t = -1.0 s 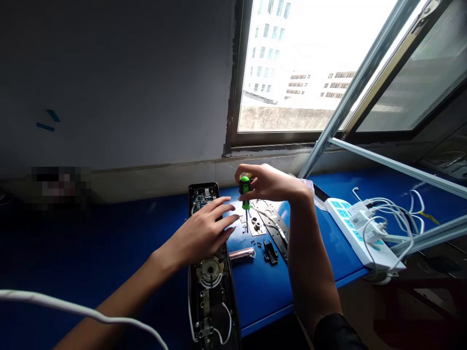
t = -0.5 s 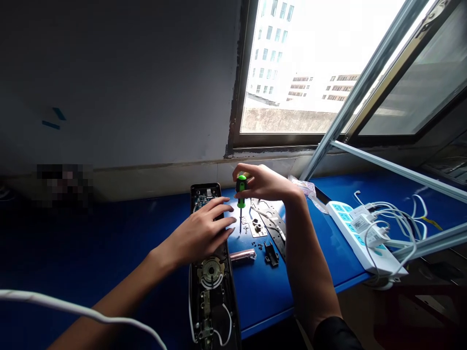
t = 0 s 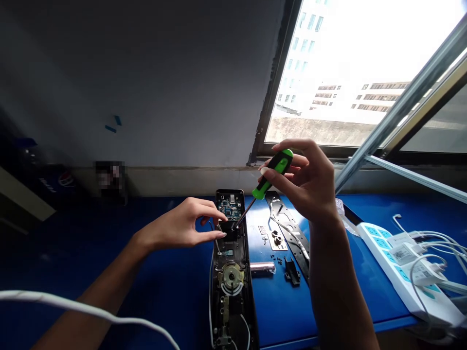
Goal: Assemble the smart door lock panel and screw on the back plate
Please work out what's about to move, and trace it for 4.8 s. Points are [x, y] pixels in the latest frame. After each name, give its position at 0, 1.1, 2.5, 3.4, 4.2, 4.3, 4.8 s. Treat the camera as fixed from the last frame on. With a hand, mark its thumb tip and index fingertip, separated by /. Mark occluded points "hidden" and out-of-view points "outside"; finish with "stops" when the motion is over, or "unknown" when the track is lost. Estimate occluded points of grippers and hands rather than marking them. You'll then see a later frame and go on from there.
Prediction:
green and black screwdriver: [269, 178] [251, 178] [223, 191] [222, 187] [222, 190] [224, 192] [221, 189]
left hand: [224, 237]/[229, 224] [225, 232]/[224, 234] [216, 224]/[219, 214] stops
right hand: [264, 175]/[275, 153] [247, 189]/[255, 150] [223, 196]/[216, 174] [236, 183]/[218, 161] [224, 195]/[215, 172] [223, 196]/[215, 175] [224, 196]/[209, 167]

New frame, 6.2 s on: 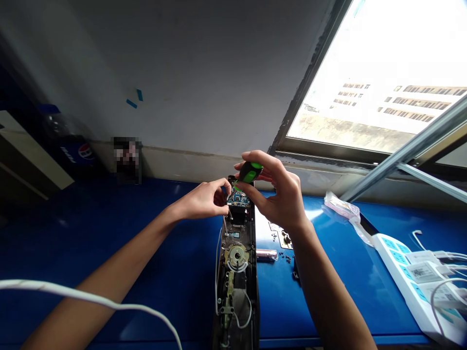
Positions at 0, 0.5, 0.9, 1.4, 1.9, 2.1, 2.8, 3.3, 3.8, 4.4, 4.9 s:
green and black screwdriver: [247, 175] [246, 175] [246, 175] [246, 173] [288, 162] [287, 169] [262, 245] [263, 250] stops
left hand: [227, 211]/[232, 197] [227, 208]/[230, 196] [226, 205]/[229, 194] [226, 205]/[228, 196] [228, 196]/[228, 187] [241, 201]/[245, 193] [259, 229]/[264, 225] [257, 228]/[262, 225] [225, 192]/[226, 190] [217, 206]/[216, 202] [223, 224]/[216, 206]
right hand: [247, 185]/[243, 156] [244, 186]/[241, 158] [245, 183]/[243, 154] [244, 183]/[243, 156] [271, 176]/[296, 134] [279, 178]/[296, 144] [273, 245]/[254, 243] [275, 243]/[257, 245] [261, 202]/[252, 194] [234, 209]/[230, 205] [231, 207]/[227, 205]

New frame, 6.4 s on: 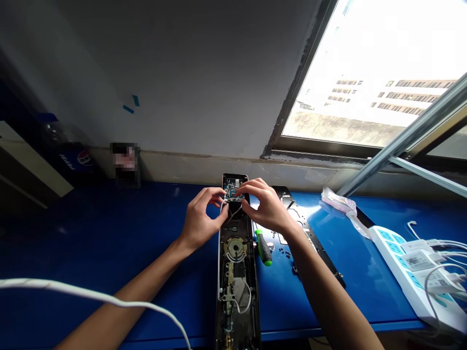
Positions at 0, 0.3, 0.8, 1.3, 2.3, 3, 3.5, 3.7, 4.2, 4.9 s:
left hand: [227, 206]/[227, 195] [222, 207]/[219, 197] [223, 206]/[219, 199] [221, 208]/[225, 199] [223, 207]/[221, 195] [226, 210]/[219, 195] [228, 211]/[220, 196] [229, 213]/[218, 195] [227, 211]/[218, 194] [231, 216]/[218, 194]
right hand: [246, 200]/[236, 199] [238, 195]/[225, 191] [232, 202]/[239, 208] [245, 206]/[232, 203] [227, 200]/[224, 201] [229, 199]/[224, 204] [229, 200]/[226, 206] [229, 198]/[226, 205] [230, 200]/[225, 205] [230, 205]/[226, 209]

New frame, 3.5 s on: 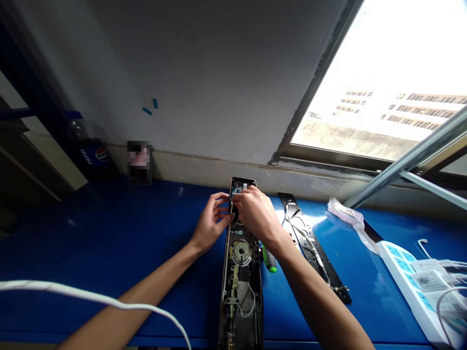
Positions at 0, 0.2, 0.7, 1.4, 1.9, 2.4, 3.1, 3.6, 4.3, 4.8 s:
left hand: [236, 214]/[228, 198] [237, 216]/[226, 197] [235, 214]/[226, 197] [239, 218]/[227, 197] [241, 221]/[228, 198] [236, 216]/[225, 195] [236, 223]/[229, 197] [233, 253]/[229, 218] [236, 270]/[229, 233] [233, 237]/[237, 220]
right hand: [237, 203]/[233, 208] [237, 201]/[233, 208] [238, 203]/[233, 208] [238, 208]/[233, 211] [240, 208]/[234, 210] [236, 202]/[231, 206] [241, 211]/[229, 210] [249, 258]/[243, 258] [271, 308]/[265, 323] [269, 239]/[265, 241]

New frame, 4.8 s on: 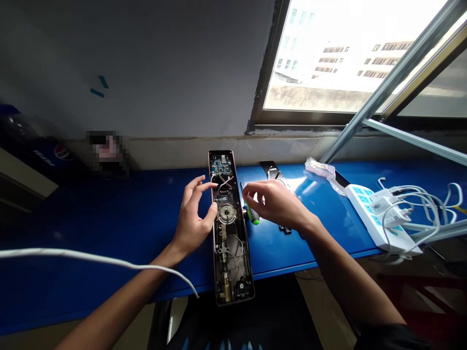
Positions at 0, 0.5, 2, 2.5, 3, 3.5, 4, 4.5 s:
open black smart lock panel: [228, 224] [227, 215] [226, 214] [226, 214] [226, 214] [227, 213] [226, 216] [228, 225]
left hand: [215, 204]/[216, 188] [227, 166]/[233, 169] [226, 166]/[229, 162] [227, 165]/[230, 162] [227, 164]/[231, 163] [228, 166]/[231, 164] [226, 180]/[235, 180] [230, 215]/[239, 219]
right hand: [247, 198]/[245, 202] [235, 191]/[236, 185] [238, 179]/[234, 180] [235, 171]/[237, 168] [236, 171]/[236, 169] [239, 186]/[240, 177] [237, 187]/[237, 179] [246, 231]/[249, 218]

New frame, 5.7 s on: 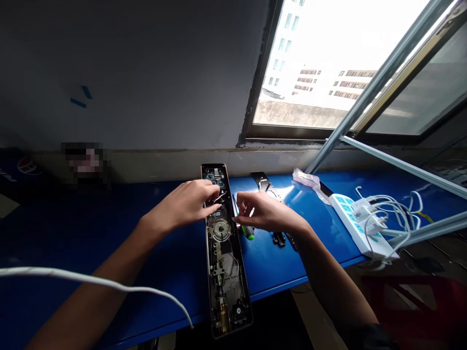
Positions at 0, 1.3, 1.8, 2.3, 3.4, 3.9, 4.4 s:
open black smart lock panel: [223, 244] [220, 230] stops
left hand: [219, 207]/[213, 206] [209, 194]/[193, 191] [211, 197]/[196, 191] [208, 195]/[196, 191] stops
right hand: [236, 221]/[243, 215] [217, 180]/[207, 182] [211, 185]/[210, 188] [213, 185]/[208, 189] stops

